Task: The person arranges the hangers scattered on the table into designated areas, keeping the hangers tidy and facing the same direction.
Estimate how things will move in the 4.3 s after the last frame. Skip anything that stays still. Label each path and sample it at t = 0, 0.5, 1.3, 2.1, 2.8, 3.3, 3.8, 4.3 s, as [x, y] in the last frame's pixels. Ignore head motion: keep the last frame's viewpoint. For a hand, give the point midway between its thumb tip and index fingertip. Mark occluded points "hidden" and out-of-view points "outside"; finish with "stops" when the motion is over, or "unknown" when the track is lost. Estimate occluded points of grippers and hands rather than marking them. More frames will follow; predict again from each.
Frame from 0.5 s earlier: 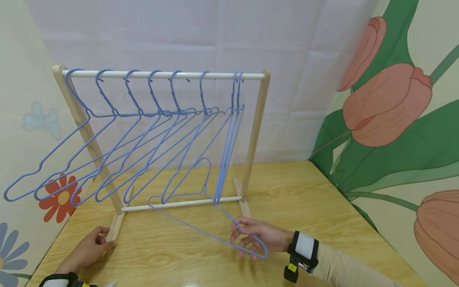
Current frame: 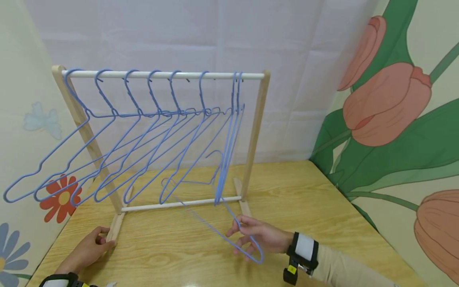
blue wire hanger: [214, 209] [227, 206] [242, 190] [246, 170] [252, 138] [248, 140] [248, 145] [249, 146]
right hand: [247, 230] [247, 230] [248, 216] [249, 205] [254, 176] stops

